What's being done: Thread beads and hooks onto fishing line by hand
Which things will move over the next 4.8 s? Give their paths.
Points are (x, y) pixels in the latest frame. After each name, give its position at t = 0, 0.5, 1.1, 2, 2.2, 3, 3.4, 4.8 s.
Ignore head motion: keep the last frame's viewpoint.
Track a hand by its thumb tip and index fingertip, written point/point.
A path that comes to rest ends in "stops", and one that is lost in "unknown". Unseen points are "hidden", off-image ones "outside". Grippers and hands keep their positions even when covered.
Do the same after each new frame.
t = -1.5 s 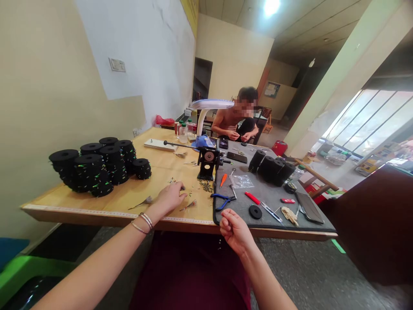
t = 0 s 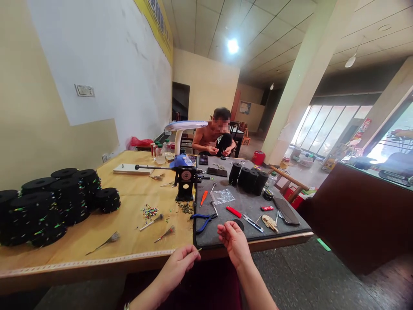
thin fishing line with beads: (205, 242) (205, 236) (209, 226) (207, 217) (208, 216) (198, 215) (194, 217) (216, 246)
left hand: (202, 249)/(200, 260) (200, 238)/(198, 248) (204, 228)/(201, 238) (202, 210)/(202, 223) (203, 209)/(201, 223) (189, 214)/(190, 224) (185, 218)/(188, 227) (212, 255)/(212, 267)
right hand: (226, 221)/(228, 226) (226, 218)/(228, 222) (229, 205)/(230, 208) (213, 217)/(213, 222) (217, 215)/(217, 218) (212, 206)/(211, 209) (209, 207)/(205, 207) (227, 223)/(225, 229)

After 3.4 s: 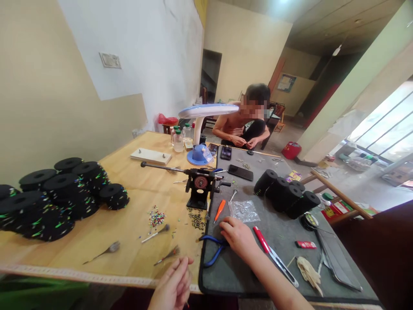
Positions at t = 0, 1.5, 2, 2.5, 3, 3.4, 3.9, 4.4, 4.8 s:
wire threader bundle with thin dark stem: (106, 251) (106, 251) (106, 251) (106, 251) (106, 251) (106, 251) (106, 251) (111, 248) outside
thin fishing line with beads: (203, 247) outside outside outside outside outside outside outside outside
left hand: (189, 259)/(193, 264) outside outside (203, 309)/outside outside outside outside (103, 258)/(110, 244) outside
right hand: (224, 231)/(220, 228) (248, 296)/(244, 293) (260, 300)/(258, 294) outside outside outside outside outside outside

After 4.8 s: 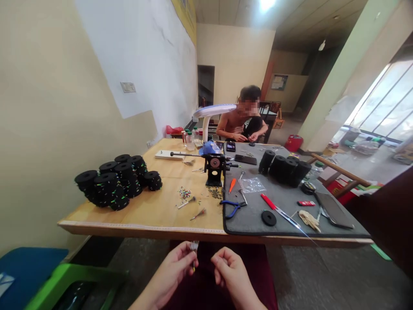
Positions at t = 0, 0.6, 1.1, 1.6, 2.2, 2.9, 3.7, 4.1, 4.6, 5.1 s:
wire threader bundle with thin dark stem: (194, 252) (209, 267) (207, 266) (200, 263) (201, 262) (201, 262) (200, 262) (200, 262) (201, 264) (204, 266)
thin fishing line with beads: (211, 261) (214, 265) (214, 265) (210, 271) (210, 270) (210, 270) (210, 270) (210, 270) (210, 269) (213, 266)
left hand: (197, 251)/(196, 249) (217, 268)/(216, 273) (215, 267)/(213, 267) (211, 260)/(209, 263) (212, 259)/(209, 264) (211, 260)/(209, 263) (211, 259)/(209, 263) (210, 260)/(208, 265) (211, 260)/(209, 266) (215, 264)/(209, 272)
right hand: (213, 254)/(216, 264) (213, 258)/(216, 265) (212, 258)/(218, 266) (210, 264)/(214, 276) (209, 262)/(213, 275) (210, 262)/(212, 274) (210, 261)/(214, 273) (209, 262)/(212, 275) (209, 260)/(213, 273) (211, 258)/(215, 266)

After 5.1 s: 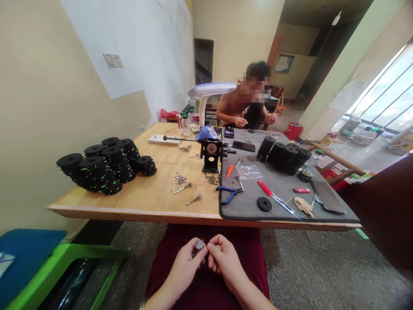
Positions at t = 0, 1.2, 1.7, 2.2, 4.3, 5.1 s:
wire threader bundle with thin dark stem: (199, 248) (187, 243) (190, 229) (157, 200) (149, 190) (149, 190)
silver thread snips: (283, 204) (283, 204) (283, 204) (283, 204) hidden (223, 240)
thin fishing line with beads: (208, 248) (208, 252) (208, 239) (209, 244) (221, 242) (222, 246)
left hand: (210, 246)/(204, 254) (204, 240)/(197, 245) (207, 228)/(200, 235) (167, 200)/(165, 203) (224, 237)/(218, 246) (229, 247)/(222, 256)
right hand: (207, 241)/(210, 248) (212, 253)/(211, 257) (211, 239)/(205, 243) (211, 230)/(214, 237) unknown

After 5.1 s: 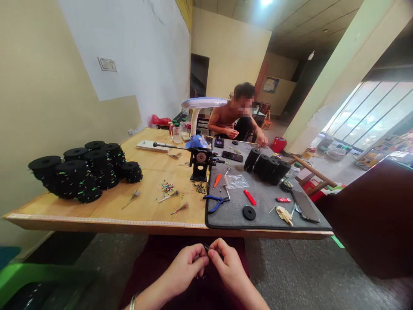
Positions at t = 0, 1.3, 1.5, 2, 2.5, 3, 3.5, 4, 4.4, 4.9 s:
silver thread snips: (207, 249) (226, 211) stops
thin fishing line with beads: (206, 256) (197, 233) (186, 233) (154, 227) (161, 227) (166, 225) (167, 223) (160, 222) (160, 222) (168, 224)
left hand: (212, 256)/(204, 266) (197, 238)/(198, 247) (184, 230)/(188, 235) (136, 227)/(141, 226) (154, 242)/(160, 234) (160, 242)/(165, 227) (163, 244)/(166, 224) (153, 243)/(158, 223) (153, 241)/(158, 222) (156, 237)/(160, 223)
right hand: (210, 251)/(211, 257) (205, 229)/(197, 233) (184, 236)/(185, 242) (171, 227)/(170, 231) (167, 223)/(166, 226) (171, 223)/(170, 226) (172, 221)/(172, 224) (165, 219)/(164, 223) (167, 220)/(165, 224) (181, 222)/(177, 224)

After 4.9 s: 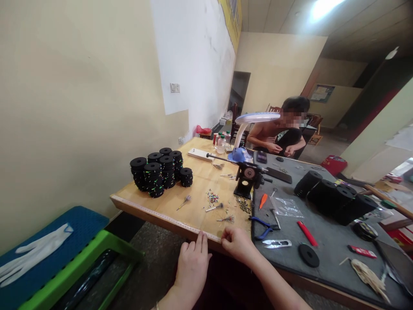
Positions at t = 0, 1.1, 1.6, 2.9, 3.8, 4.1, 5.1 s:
thin fishing line with beads: (214, 239) (223, 244) (248, 262) (264, 263) (266, 261) (265, 261) (264, 266)
left hand: (203, 249)/(206, 235) (212, 247)/(216, 239) (251, 260)/(243, 271) (266, 258)/(256, 265) (266, 258)/(256, 263) (269, 261)/(259, 267) (265, 260)/(257, 266)
right hand: (226, 241)/(222, 242) (235, 250)/(232, 252) (255, 255)/(243, 262) (273, 279)/(271, 280) (278, 272)/(278, 279) (279, 270)/(271, 275) (267, 269)/(265, 273)

